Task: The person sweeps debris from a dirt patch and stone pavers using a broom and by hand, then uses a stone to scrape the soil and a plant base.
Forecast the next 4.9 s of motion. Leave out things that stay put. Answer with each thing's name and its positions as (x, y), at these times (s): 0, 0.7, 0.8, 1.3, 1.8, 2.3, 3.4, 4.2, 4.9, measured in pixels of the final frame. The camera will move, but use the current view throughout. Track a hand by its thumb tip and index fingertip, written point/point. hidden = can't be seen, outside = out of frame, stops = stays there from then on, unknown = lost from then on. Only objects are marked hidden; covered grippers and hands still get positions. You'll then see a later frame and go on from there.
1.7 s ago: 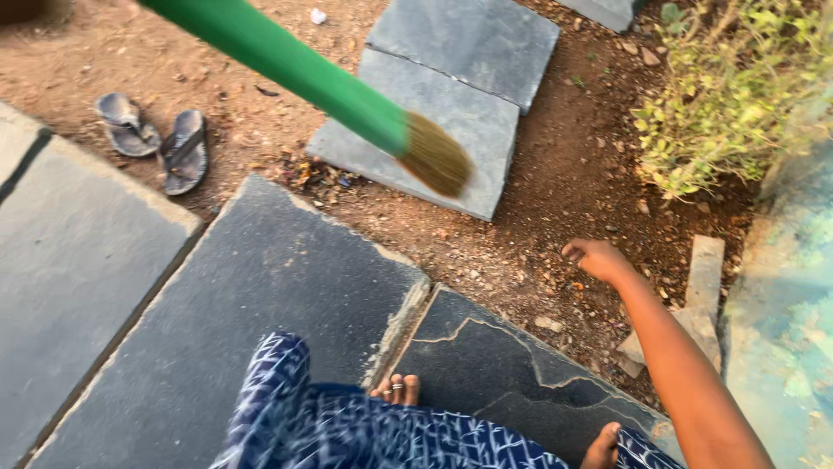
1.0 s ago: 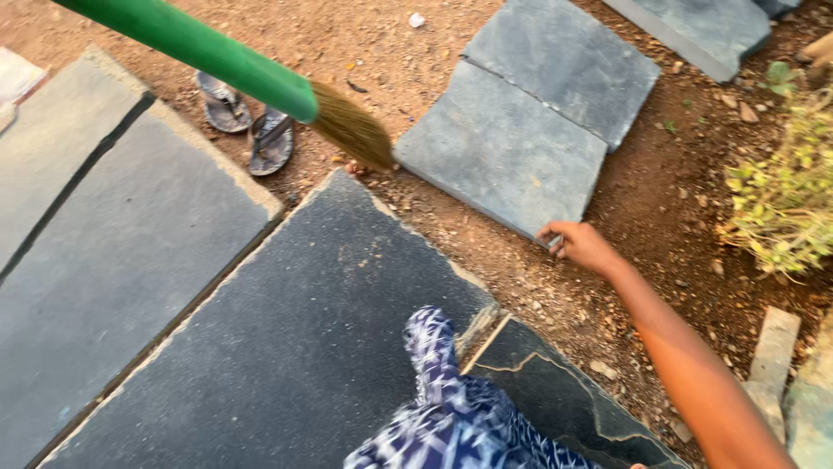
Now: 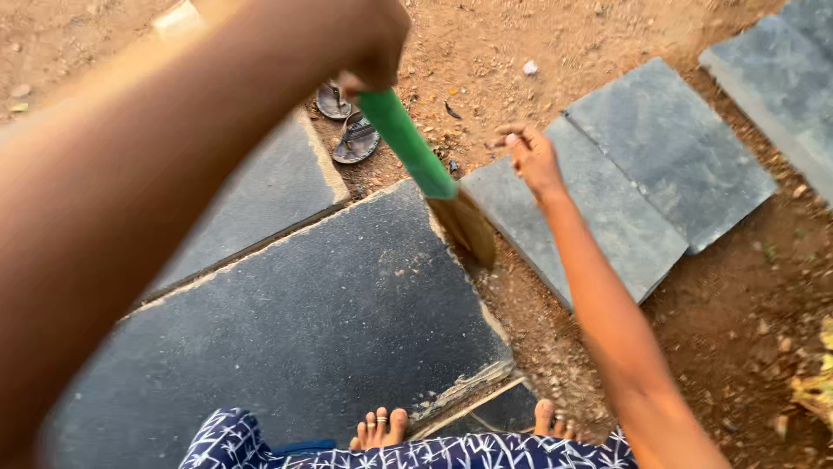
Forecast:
grass broom with green handle: (394, 128) (387, 105) (365, 66) (371, 123) (332, 55) (335, 74) (436, 145) (433, 155) (432, 167)
left hand: (355, 78)/(382, 69) (364, 71)/(386, 62) (354, 71)/(376, 62) (330, 91)/(353, 80) (289, 89)/(316, 76) (315, 87)/(336, 73) (411, 170)/(429, 155) (416, 200)/(418, 167) (362, 158)/(363, 133)
right hand: (510, 140)/(501, 136) (520, 184)/(510, 176) (518, 188)/(508, 180) (523, 199)/(515, 185) (526, 218)/(514, 207) (484, 277)/(472, 266) (461, 265)/(474, 264) (459, 266)/(471, 262) (424, 211)/(436, 194)

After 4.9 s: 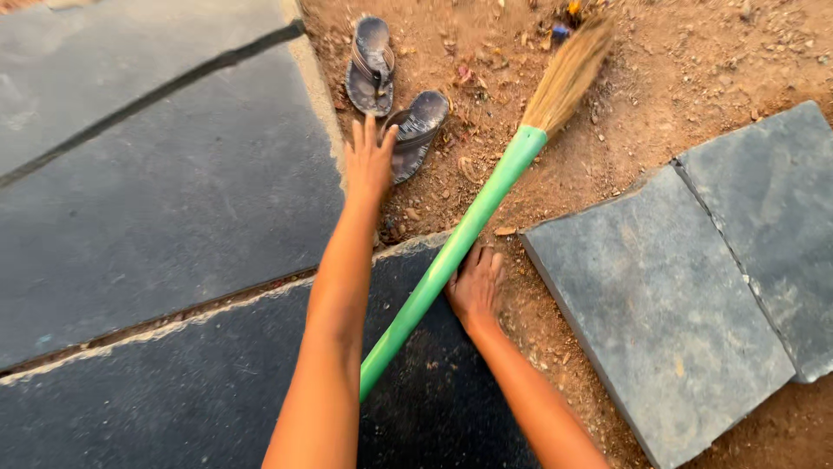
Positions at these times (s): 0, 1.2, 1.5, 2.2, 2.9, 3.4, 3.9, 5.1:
pair of dark flip-flops: (393, 102) (399, 125) (527, 137) (647, 372) (631, 338) stops
left hand: (386, 163)/(392, 130) (389, 112)/(386, 115) (527, 178)/(519, 145) (654, 388)/(668, 398) (501, 287)/(504, 266) (460, 342)/(445, 304) (443, 371)/(464, 346) (490, 358)/(494, 315)
right hand: (454, 264)/(474, 241) (446, 253)/(467, 232) (448, 261)/(470, 243) (468, 295)/(483, 287) (467, 297)/(483, 290) (463, 307)/(477, 292) (478, 312)/(483, 292) (498, 295)/(491, 280)

